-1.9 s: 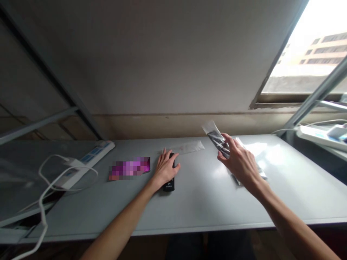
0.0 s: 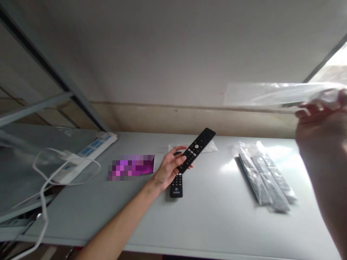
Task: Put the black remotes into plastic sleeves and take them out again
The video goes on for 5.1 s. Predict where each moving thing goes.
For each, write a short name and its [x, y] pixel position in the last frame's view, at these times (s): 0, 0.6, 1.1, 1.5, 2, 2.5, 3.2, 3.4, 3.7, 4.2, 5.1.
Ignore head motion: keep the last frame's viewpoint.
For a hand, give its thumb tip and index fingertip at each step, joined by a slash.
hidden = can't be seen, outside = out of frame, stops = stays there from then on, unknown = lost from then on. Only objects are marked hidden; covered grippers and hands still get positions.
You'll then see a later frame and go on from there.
black remote control: [177, 180] [177, 180] [174, 165] [175, 168] [184, 178] [186, 180] [189, 186] [188, 184] stops
black remote control: [195, 149] [198, 172] [198, 176] [199, 174] [207, 190] [205, 190] [206, 191] [205, 191] [203, 188] [200, 184] [200, 182]
clear plastic sleeve: hidden [203, 145] [194, 153] [212, 146] [210, 157] [198, 152] [207, 148] [205, 149] [201, 150] [204, 150] [206, 151]
left hand: [188, 158]/[187, 149] [197, 171]/[204, 169] [195, 169]/[198, 172] [190, 169]/[194, 159] [198, 178]/[203, 167] [200, 185]/[210, 176] [207, 202]/[215, 187] [205, 195]/[214, 181] [199, 189]/[214, 185] [200, 189]/[212, 182] [190, 166]/[189, 154]

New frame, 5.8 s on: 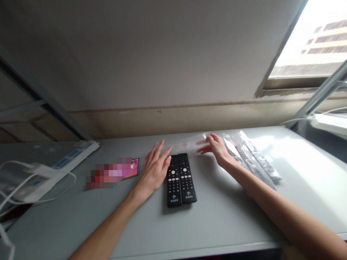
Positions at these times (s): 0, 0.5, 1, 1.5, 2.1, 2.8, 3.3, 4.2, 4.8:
black remote control: [234, 156] [234, 156] [234, 156] [234, 156] [239, 168] [236, 158] [174, 157] [182, 150] [165, 151]
clear plastic sleeve: [190, 142] [188, 149] stops
clear plastic sleeve: [233, 152] [233, 152] [233, 152] [233, 152] [236, 163] [229, 148] [168, 154] [180, 147] [230, 84]
left hand: [169, 157]/[171, 147] [172, 160]/[173, 150] [169, 158]/[171, 152] [166, 158]/[170, 154] [165, 156]/[167, 152] [170, 156]/[174, 145] [163, 150]/[164, 145] [166, 153]/[162, 147] [168, 153]/[168, 157]
right hand: [205, 136]/[207, 139] [195, 154]/[189, 151] [191, 159]/[186, 152] [195, 157]/[188, 156] [230, 156]/[232, 155] [225, 160]/[222, 141] [193, 149]/[192, 156] [201, 128]/[208, 135] [256, 84]/[253, 84]

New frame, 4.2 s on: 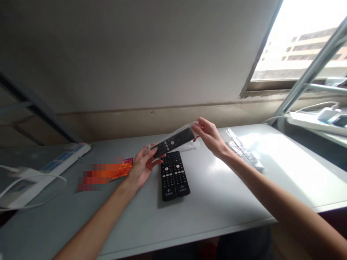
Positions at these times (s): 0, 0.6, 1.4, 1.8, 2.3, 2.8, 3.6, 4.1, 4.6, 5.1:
black remote control: [168, 176] [168, 176] [168, 176] [168, 176] [168, 176] [168, 176] [168, 176] [168, 176] [164, 178] [157, 181]
black remote control: [179, 173] [179, 173] [179, 173] [179, 173] [179, 173] [179, 173] [179, 173] [179, 173] [177, 175] [170, 177]
black remote control: [173, 142] [158, 144] [159, 146] [152, 147] [152, 148] [149, 148] [180, 163] [202, 162] [189, 173] [185, 175]
clear plastic sleeve: [172, 142] [216, 85] [179, 139] [175, 141] [175, 143] [174, 144] [177, 143] stops
left hand: [160, 150]/[157, 145] [161, 150]/[162, 154] [160, 145]/[161, 144] [153, 147]/[157, 143] [152, 148]/[156, 143] [149, 148]/[157, 144] [181, 169]/[179, 160] [177, 169]/[183, 163] [176, 172]/[181, 165] [176, 174]/[182, 162]
right hand: [191, 125]/[198, 131] [238, 86]/[235, 85] [194, 134]/[199, 127] [192, 144]/[186, 140] [191, 146]/[187, 146] [184, 151]/[179, 146] [176, 156]/[173, 157] [194, 153]/[206, 158] [185, 160]/[195, 172] [204, 146]/[206, 150]

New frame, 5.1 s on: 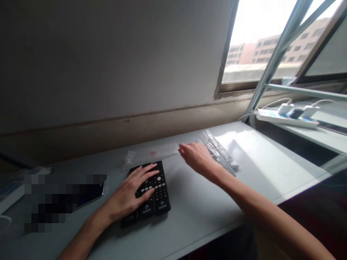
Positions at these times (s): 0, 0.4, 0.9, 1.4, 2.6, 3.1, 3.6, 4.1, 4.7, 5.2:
black remote control: [218, 159] [216, 159] [158, 143] [138, 161] [135, 159] [128, 150] [124, 152] [131, 155] [183, 168] [173, 188]
clear plastic sleeve: [216, 155] [213, 155] [147, 135] [133, 163] [133, 138] [158, 144] [145, 156] stops
left hand: [153, 188]/[160, 173] [153, 182]/[160, 175] [137, 170]/[149, 157] [134, 164]/[140, 164] [130, 165]/[137, 165] [126, 158]/[130, 159] [127, 161]/[130, 156] [131, 164]/[136, 162] [142, 172]/[145, 179] [153, 189]/[162, 183]
right hand: [182, 153]/[184, 156] [213, 168]/[218, 164] [169, 161]/[169, 143] [163, 152]/[164, 160] [166, 93]/[161, 102] [180, 139]/[187, 135] [176, 142]/[180, 136] [162, 157]/[159, 154] [176, 155]/[189, 158] [169, 175]/[184, 183]

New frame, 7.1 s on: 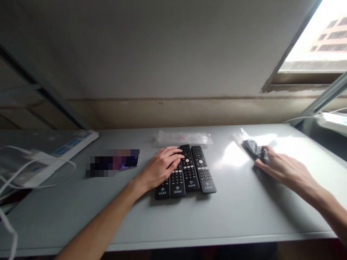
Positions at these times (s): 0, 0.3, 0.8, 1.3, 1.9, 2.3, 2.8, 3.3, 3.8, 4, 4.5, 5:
black remote control: [259, 154] [242, 125] [204, 141] [206, 137] [204, 139] [199, 145] [198, 149] [192, 142] [194, 137] [190, 126] [161, 124] [171, 128]
clear plastic sleeve: [253, 148] [238, 117] [199, 133] [200, 130] [198, 133] [192, 139] [191, 146] [185, 141] [188, 137] [191, 124] [213, 109] [189, 134]
left hand: [179, 160]/[185, 158] [178, 159]/[184, 159] [179, 156]/[179, 145] [147, 140]/[148, 142] [152, 144]/[150, 153] [169, 141]/[169, 136] [184, 143]/[181, 145] [179, 142]/[175, 141] [173, 139]/[170, 134] [170, 137]/[167, 133] [160, 131]/[156, 131] [166, 136]/[163, 130]
right hand: [256, 158]/[260, 150] [237, 136]/[243, 120] [202, 151]/[203, 136] [204, 147]/[209, 132] [203, 149]/[208, 132] [199, 155]/[202, 136] [201, 151]/[200, 142] [214, 136]/[212, 148] [219, 125]/[222, 135] [211, 100]/[214, 111] [248, 103]/[246, 112] [210, 129]/[213, 128]

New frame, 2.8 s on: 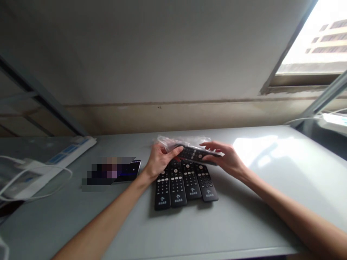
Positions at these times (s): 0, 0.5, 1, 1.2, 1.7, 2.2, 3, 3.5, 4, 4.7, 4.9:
black remote control: [199, 155] [191, 146] [190, 142] [184, 131] [156, 129] [163, 133] [224, 141] [225, 168] stops
clear plastic sleeve: [191, 151] [184, 146] [186, 142] [189, 128] [213, 112] [189, 138] stops
left hand: [184, 148]/[181, 149] [178, 147]/[175, 146] [173, 144]/[169, 139] [169, 142]/[167, 138] [159, 136]/[155, 136] [165, 140]/[163, 134] [202, 159]/[200, 160] [185, 164]/[190, 159] [184, 162]/[189, 163] [184, 168]/[190, 165] [185, 167]/[189, 165]
right hand: [202, 155]/[201, 146] [215, 139]/[213, 151] [219, 129]/[223, 138] [210, 104]/[214, 114] [248, 105]/[246, 114] [211, 132]/[213, 131] [223, 131]/[224, 141] [217, 158]/[233, 161] [215, 154]/[233, 165] [217, 146]/[230, 162] [217, 149]/[231, 163]

